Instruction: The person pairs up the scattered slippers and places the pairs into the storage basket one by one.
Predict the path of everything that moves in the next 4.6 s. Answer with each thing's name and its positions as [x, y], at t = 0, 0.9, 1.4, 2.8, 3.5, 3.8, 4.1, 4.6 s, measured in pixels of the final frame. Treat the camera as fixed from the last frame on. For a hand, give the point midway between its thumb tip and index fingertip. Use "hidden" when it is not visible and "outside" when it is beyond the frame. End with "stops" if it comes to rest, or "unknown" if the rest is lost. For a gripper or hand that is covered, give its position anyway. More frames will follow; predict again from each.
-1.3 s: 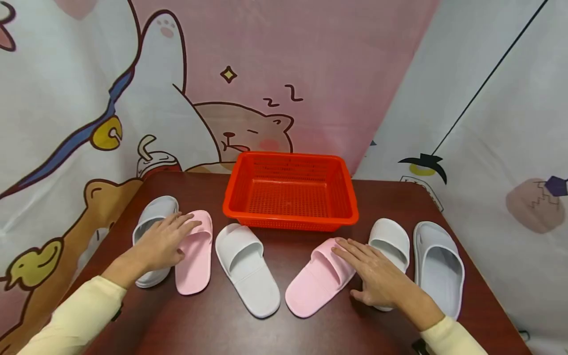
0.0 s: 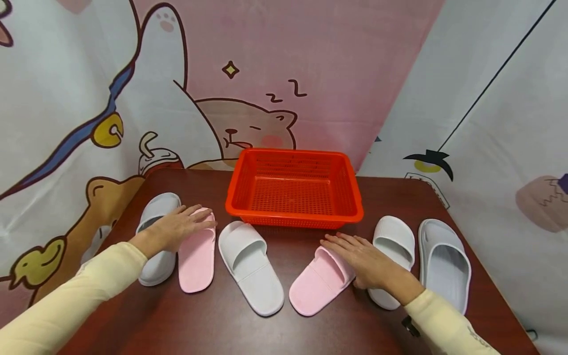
pink slipper: [197, 251] [200, 250] [202, 252] [231, 260] [243, 262] [246, 265] stops
pink slipper: [323, 278] [322, 276] [328, 268] [327, 264] [324, 263] [320, 265] [316, 267] [307, 268]
left hand: [202, 236] [202, 233] [202, 233] [221, 254] [237, 257] [241, 262] [247, 262] [255, 264]
right hand: [345, 262] [342, 265] [349, 262] [349, 262] [344, 263] [341, 265] [336, 266] [328, 269]

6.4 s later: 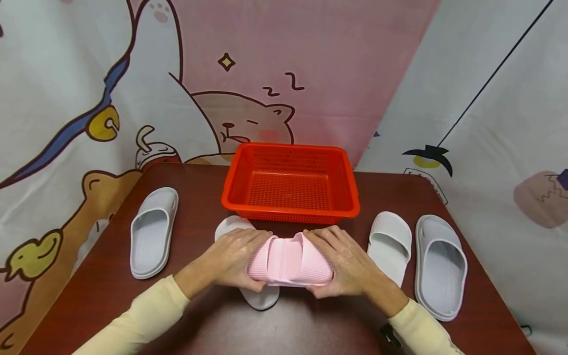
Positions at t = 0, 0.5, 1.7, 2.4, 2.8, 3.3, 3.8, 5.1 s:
pink slipper: [261, 262] [268, 263] [275, 267] [276, 265] [275, 265] [274, 264] [274, 269] [271, 269]
left hand: [275, 259] [281, 260] [287, 267] [288, 264] [287, 263] [286, 263] [286, 267] [282, 267]
right hand: [312, 261] [312, 260] [307, 263] [305, 261] [306, 262] [317, 238] [323, 226] [348, 204]

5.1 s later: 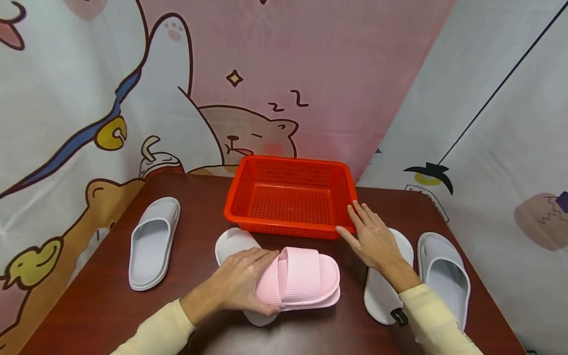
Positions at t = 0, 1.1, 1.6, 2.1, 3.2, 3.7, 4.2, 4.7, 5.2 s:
pink slipper: [272, 282] [272, 261] [275, 242] [275, 230] [275, 201] [280, 192] [283, 196] [285, 203] [286, 209]
pink slipper: [300, 276] [301, 254] [304, 236] [303, 223] [297, 193] [301, 184] [304, 190] [305, 198] [305, 208]
left hand: [284, 281] [286, 259] [288, 240] [288, 229] [285, 200] [290, 191] [292, 195] [295, 201] [295, 208]

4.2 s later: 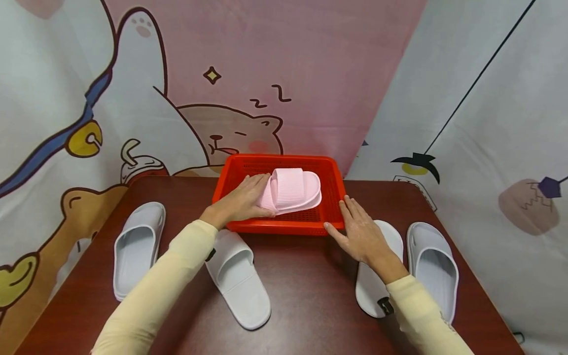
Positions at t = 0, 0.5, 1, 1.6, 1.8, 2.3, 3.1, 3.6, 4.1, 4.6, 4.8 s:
pink slipper: [268, 196] [271, 202] [273, 208] stops
pink slipper: [290, 188] [292, 196] [293, 205] stops
left hand: [278, 193] [282, 199] [283, 207] [283, 208] [284, 206] [285, 198] [274, 229] [258, 256] [237, 267] [233, 261] [235, 261]

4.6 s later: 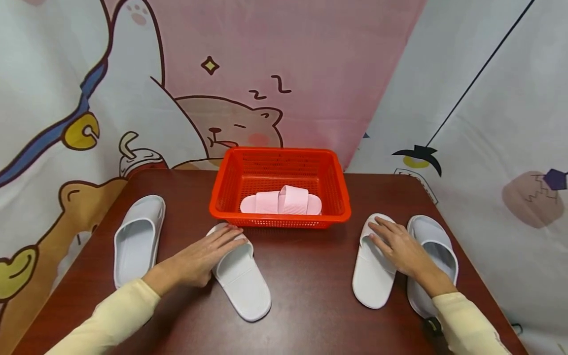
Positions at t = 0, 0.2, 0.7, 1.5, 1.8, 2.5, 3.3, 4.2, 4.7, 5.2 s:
white slipper: [240, 272] [239, 271] [240, 272] [240, 273] [240, 272] [247, 275] [254, 271] [264, 265] [260, 266] [255, 267]
white slipper: [375, 262] [374, 260] [378, 262] [371, 263] [364, 254] [356, 266] [341, 263] [332, 264] [318, 270] [305, 272]
left hand: [233, 255] [235, 255] [233, 251] [235, 254] [235, 251] [237, 262] [242, 267] [254, 266] [260, 267] [264, 268]
right hand: [377, 232] [376, 232] [396, 238] [384, 246] [383, 245] [377, 250] [367, 253] [360, 253] [349, 254] [337, 254]

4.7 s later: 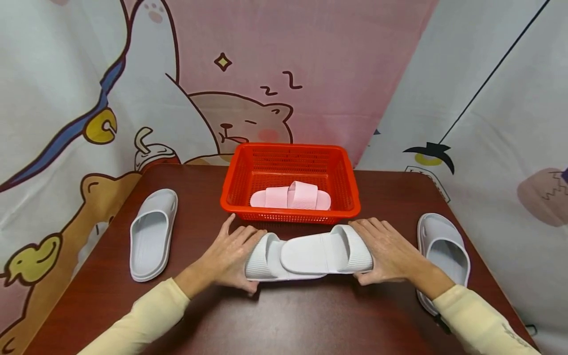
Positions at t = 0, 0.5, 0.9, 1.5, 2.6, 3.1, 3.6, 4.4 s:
white slipper: [269, 259] [264, 260] [268, 261] [274, 261] [281, 261] [283, 262] [283, 264] [286, 266]
white slipper: [330, 252] [321, 252] [313, 254] [308, 256] stops
left hand: [269, 260] [274, 261] [277, 261] [282, 262] [289, 263] [290, 263] [291, 264] [294, 266]
right hand: [357, 249] [345, 250] [340, 251] [332, 253] [323, 255] [321, 256] [320, 258] [316, 259]

